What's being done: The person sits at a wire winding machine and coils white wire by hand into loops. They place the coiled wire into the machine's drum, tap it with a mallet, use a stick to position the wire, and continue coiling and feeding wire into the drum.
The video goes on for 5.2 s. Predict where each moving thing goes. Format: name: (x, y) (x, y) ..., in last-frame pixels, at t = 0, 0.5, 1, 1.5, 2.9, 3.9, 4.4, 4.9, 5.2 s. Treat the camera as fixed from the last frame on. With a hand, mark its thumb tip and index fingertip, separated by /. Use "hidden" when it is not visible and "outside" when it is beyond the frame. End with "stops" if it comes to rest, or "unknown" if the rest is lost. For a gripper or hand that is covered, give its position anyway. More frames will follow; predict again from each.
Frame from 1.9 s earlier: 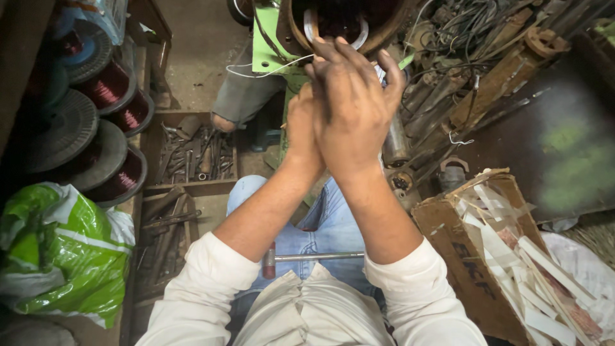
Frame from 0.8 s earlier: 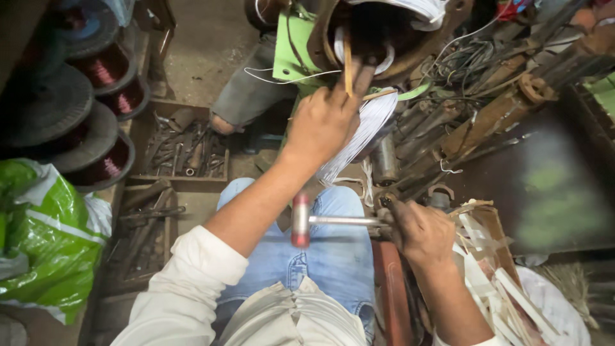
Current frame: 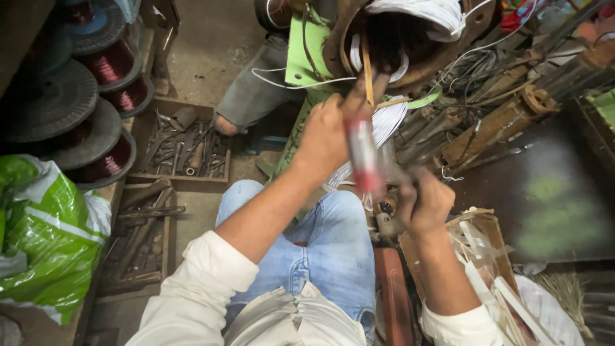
red-tipped metal mallet: (382, 167) (395, 144) (430, 212) (419, 141) (417, 140) (306, 284) stops
thin wooden stick: (368, 73) (370, 64) (368, 60) (370, 55) hidden hidden hidden hidden hidden
thin wooden stick: (392, 102) (392, 102) (392, 102) hidden hidden (419, 206) (429, 116) (415, 103) (412, 103)
left hand: (361, 114)/(373, 75) (366, 115)/(379, 81) (367, 117)/(381, 78) (375, 116)/(399, 82) (370, 125)/(397, 89) (397, 209)/(396, 191) (379, 108)/(390, 77) (378, 112)/(386, 82) (378, 113)/(388, 82)
right hand: (405, 184)/(411, 171) (409, 167)/(417, 161) (419, 160)/(425, 148) (427, 143)/(436, 137) (435, 130)/(447, 125) (415, 233)/(426, 212) (436, 160)/(447, 159) (423, 146)/(423, 140) (420, 151)/(410, 141)

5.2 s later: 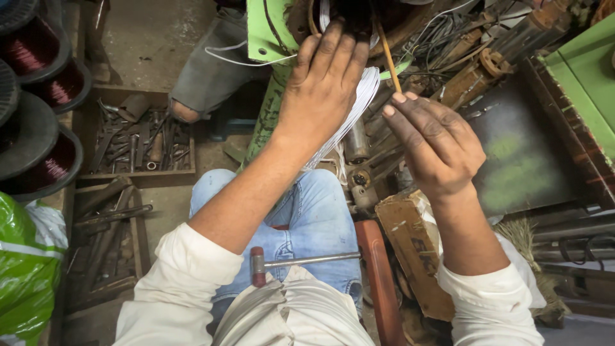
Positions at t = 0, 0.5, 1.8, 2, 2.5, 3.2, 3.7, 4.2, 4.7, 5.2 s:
red-tipped metal mallet: (289, 262) (289, 262) (332, 191) (440, 186) (408, 99) (438, 94) (448, 123) (397, 76) (395, 58) (435, 75)
left hand: (350, 78)/(358, 41) (350, 77)/(359, 39) (345, 17)/(350, 3) (367, 61)/(387, 30) (358, 71)/(367, 37) (345, 76)/(357, 40) (347, 78)/(355, 41) (348, 79)/(357, 39) stops
right hand: (399, 112)/(389, 102) (395, 95)/(387, 83) (357, 212)/(358, 200) (406, 171)/(407, 154) (404, 121)/(403, 119) (421, 102)/(420, 84) (448, 113)/(432, 97) (405, 96)/(408, 82) (406, 94)/(410, 77) (422, 105)/(426, 85)

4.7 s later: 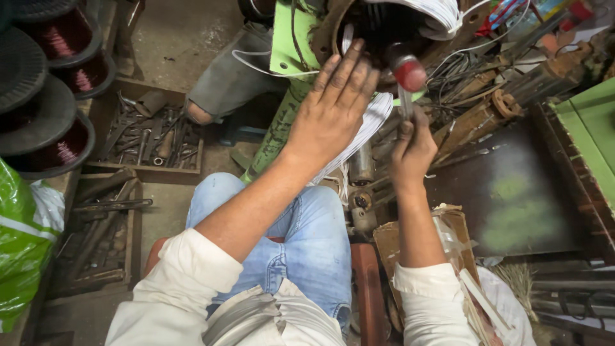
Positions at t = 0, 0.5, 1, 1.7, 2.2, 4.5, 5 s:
red-tipped metal mallet: (406, 88) (443, 110) (446, 107) (453, 109) (415, 82) (395, 197) (393, 195)
rusty motor stator drum: (396, 29) (396, 29) (396, 29) (396, 29) (376, 37) hidden (354, 9)
left hand: (357, 102)/(371, 65) (359, 100)/(372, 64) (353, 107)/(371, 64) (331, 86)/(331, 51) (341, 80)/(346, 59) unknown
right hand: (412, 124)/(418, 108) (427, 136)/(433, 118) (426, 150)/(445, 128) (391, 156)/(411, 127) (442, 159)/(446, 114) (394, 219)/(397, 209) (393, 218)/(397, 207)

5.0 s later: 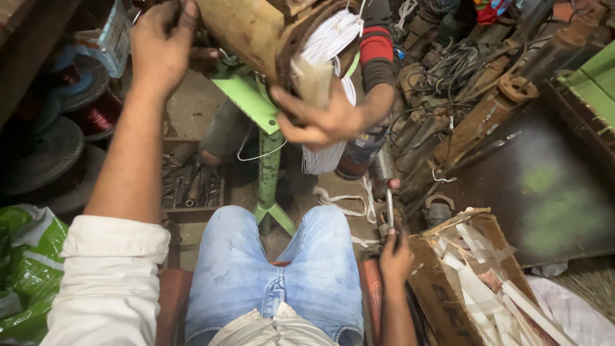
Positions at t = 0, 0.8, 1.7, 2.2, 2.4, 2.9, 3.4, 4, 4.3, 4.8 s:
red-tipped metal mallet: (390, 202) (389, 202) (382, 143) (317, 77) (297, 93) (321, 101) (287, 113) (307, 137) (328, 177) (259, 310)
rusty motor stator drum: (274, 34) (295, 34) (278, 49) (284, 49) (289, 49) (288, 51) (288, 59) (290, 65) (291, 62) (276, 69)
left hand: outside/(196, 7) (222, 82)/(201, 58) (247, 75)/(214, 43) (251, 62)/(216, 28) (250, 62)/(215, 26) (247, 67)/(216, 28) (231, 80)/(219, 38) (238, 77)/(220, 39) (238, 79)/(217, 44) (298, 132)/(265, 97)
right hand: (392, 226)/(397, 214) (392, 226)/(399, 215) (381, 208)/(398, 177) (356, 160)/(330, 109) (353, 164)/(327, 119) (331, 161)/(328, 129) (309, 173)/(308, 145) (315, 178)/(313, 153) (340, 214)/(338, 193) (292, 315)/(285, 304)

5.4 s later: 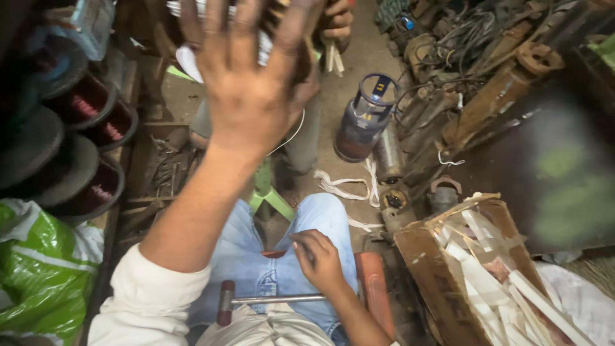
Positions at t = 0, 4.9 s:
right hand: (295, 246)/(293, 238) (339, 171)/(343, 165)

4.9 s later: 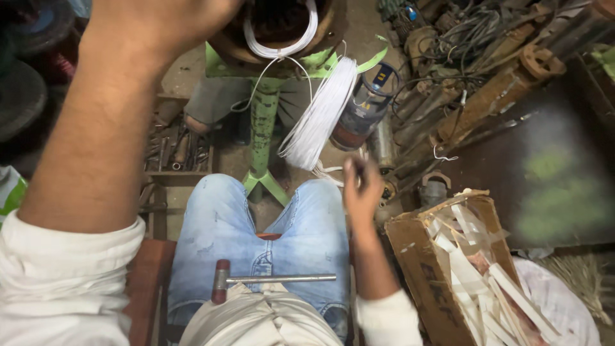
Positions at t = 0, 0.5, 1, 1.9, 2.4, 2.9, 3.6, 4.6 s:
white wire coil: (321, 113) (321, 113) (391, 74) (288, 198) (257, 210) (238, 211) (222, 209) (259, 261)
right hand: (346, 157)/(350, 150) (339, 70)/(367, 45) (407, 14)/outside (359, 226)/(345, 224) (280, 286)/(285, 265) (254, 281)/(256, 264) (259, 288)/(267, 276) (325, 280)/(310, 263)

